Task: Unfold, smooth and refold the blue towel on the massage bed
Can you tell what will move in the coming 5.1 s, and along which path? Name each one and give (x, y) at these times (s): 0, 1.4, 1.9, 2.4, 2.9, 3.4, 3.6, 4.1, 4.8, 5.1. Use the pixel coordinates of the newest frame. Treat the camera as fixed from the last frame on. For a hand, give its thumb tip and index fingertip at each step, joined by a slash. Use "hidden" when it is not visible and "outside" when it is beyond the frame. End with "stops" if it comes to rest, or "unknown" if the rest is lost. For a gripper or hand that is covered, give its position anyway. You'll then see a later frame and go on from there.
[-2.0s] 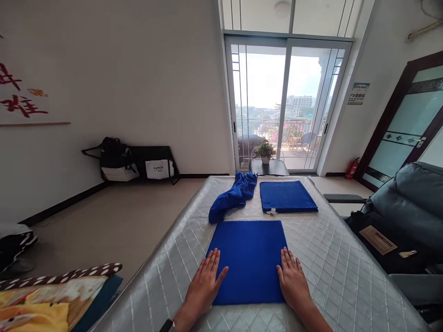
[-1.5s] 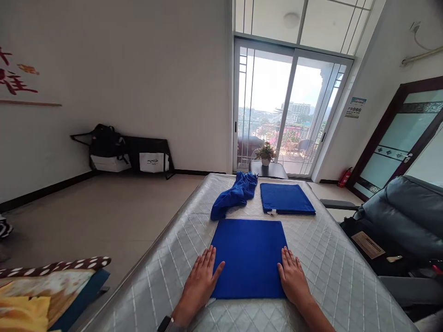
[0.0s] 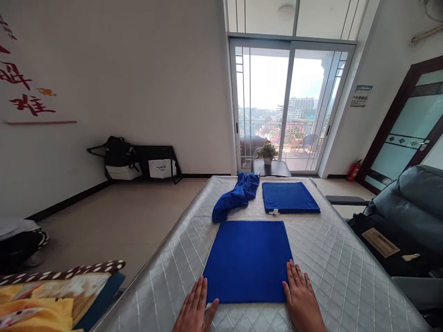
left hand: (213, 305)/(207, 278) (231, 274)/(227, 253) (221, 274)/(216, 255) (245, 267)/(239, 248) (267, 256)/(263, 239) (223, 251)/(221, 236) (224, 251)/(221, 235) (225, 250)/(219, 237) (283, 244)/(278, 231) (239, 237)/(237, 227)
right hand: (285, 284)/(286, 265) (282, 298)/(287, 278) (281, 265)/(284, 248) (281, 253)/(284, 240) (281, 253)/(284, 240) (281, 253)/(284, 240) (280, 248)/(284, 236) (276, 233)/(280, 222) stops

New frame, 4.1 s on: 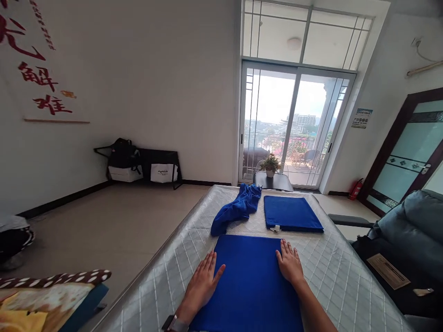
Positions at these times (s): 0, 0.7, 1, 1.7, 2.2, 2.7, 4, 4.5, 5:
left hand: (222, 269)/(216, 253) (285, 266)/(279, 251) (238, 255)/(236, 243) (228, 252)/(220, 241) (283, 259)/(281, 246) (253, 247)/(248, 236) (239, 246)/(237, 238) (272, 263)/(268, 248) (230, 254)/(221, 242)

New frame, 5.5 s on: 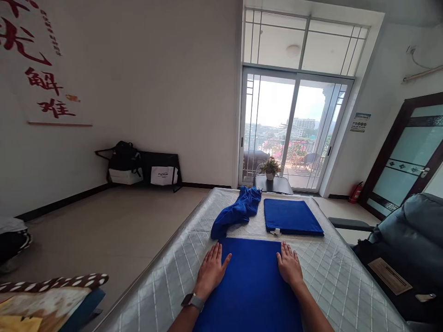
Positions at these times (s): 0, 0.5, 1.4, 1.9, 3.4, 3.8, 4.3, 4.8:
left hand: (229, 257)/(221, 245) (282, 259)/(278, 248) (232, 251)/(227, 239) (246, 249)/(236, 238) (234, 250)/(225, 240) (278, 263)/(274, 249) (238, 260)/(234, 247) (230, 260)/(226, 245)

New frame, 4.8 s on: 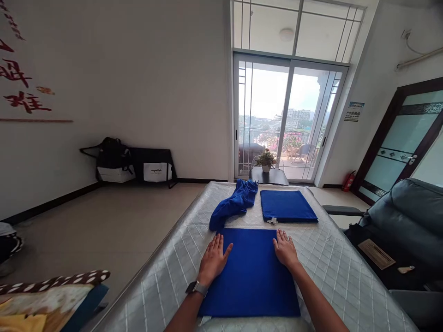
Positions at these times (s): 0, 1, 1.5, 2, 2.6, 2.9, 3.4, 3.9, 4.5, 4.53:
left hand: (229, 249)/(224, 235) (239, 246)/(232, 234) (271, 244)/(266, 232) (229, 240)/(223, 230) (229, 240)/(225, 230) (246, 240)/(238, 230) (260, 246)/(254, 235) (230, 247)/(222, 235) stops
right hand: (275, 242)/(277, 232) (275, 242)/(278, 232) (276, 242)/(278, 232) (274, 242)/(277, 231) (274, 249)/(278, 238) (274, 249)/(278, 237) (274, 249)/(278, 238) (274, 249)/(278, 237) (275, 254)/(279, 242) (275, 254)/(279, 242)

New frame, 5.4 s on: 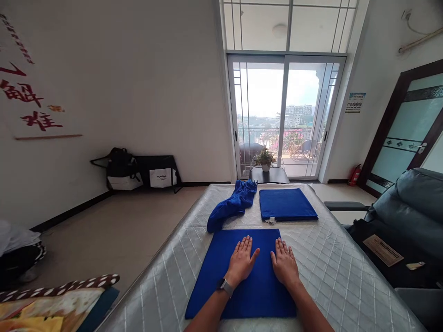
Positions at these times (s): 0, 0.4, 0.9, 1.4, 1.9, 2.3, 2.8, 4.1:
left hand: (257, 252)/(252, 239) (227, 254)/(226, 239) (228, 252)/(224, 239) (227, 253)/(224, 240) (260, 266)/(257, 248) (256, 267)/(252, 251) (216, 272)/(210, 257) (250, 284)/(249, 261)
right hand: (273, 254)/(276, 241) (272, 254)/(276, 241) (272, 254)/(276, 241) (272, 263)/(277, 249) (273, 264)/(277, 249) (274, 263)/(278, 249) (273, 263)/(277, 249) (273, 282)/(278, 265)

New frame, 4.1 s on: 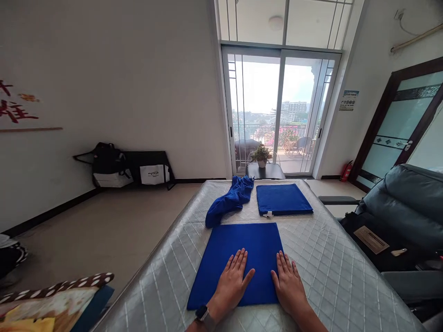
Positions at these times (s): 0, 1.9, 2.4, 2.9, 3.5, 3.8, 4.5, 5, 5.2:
left hand: (250, 274)/(248, 253) (207, 318)/(200, 292) (257, 297)/(257, 267) (252, 261)/(249, 244) (219, 258)/(213, 243) (219, 258)/(212, 244) (273, 248)/(269, 234) (224, 244)/(217, 233) (224, 243)/(217, 233)
right hand: (272, 272)/(276, 255) (274, 289)/(279, 269) (270, 255)/(275, 242) (271, 256)/(275, 243) (272, 251)/(275, 239) (269, 236)/(272, 226) (271, 239)/(272, 227) (270, 237)/(272, 227) (269, 235)/(272, 225)

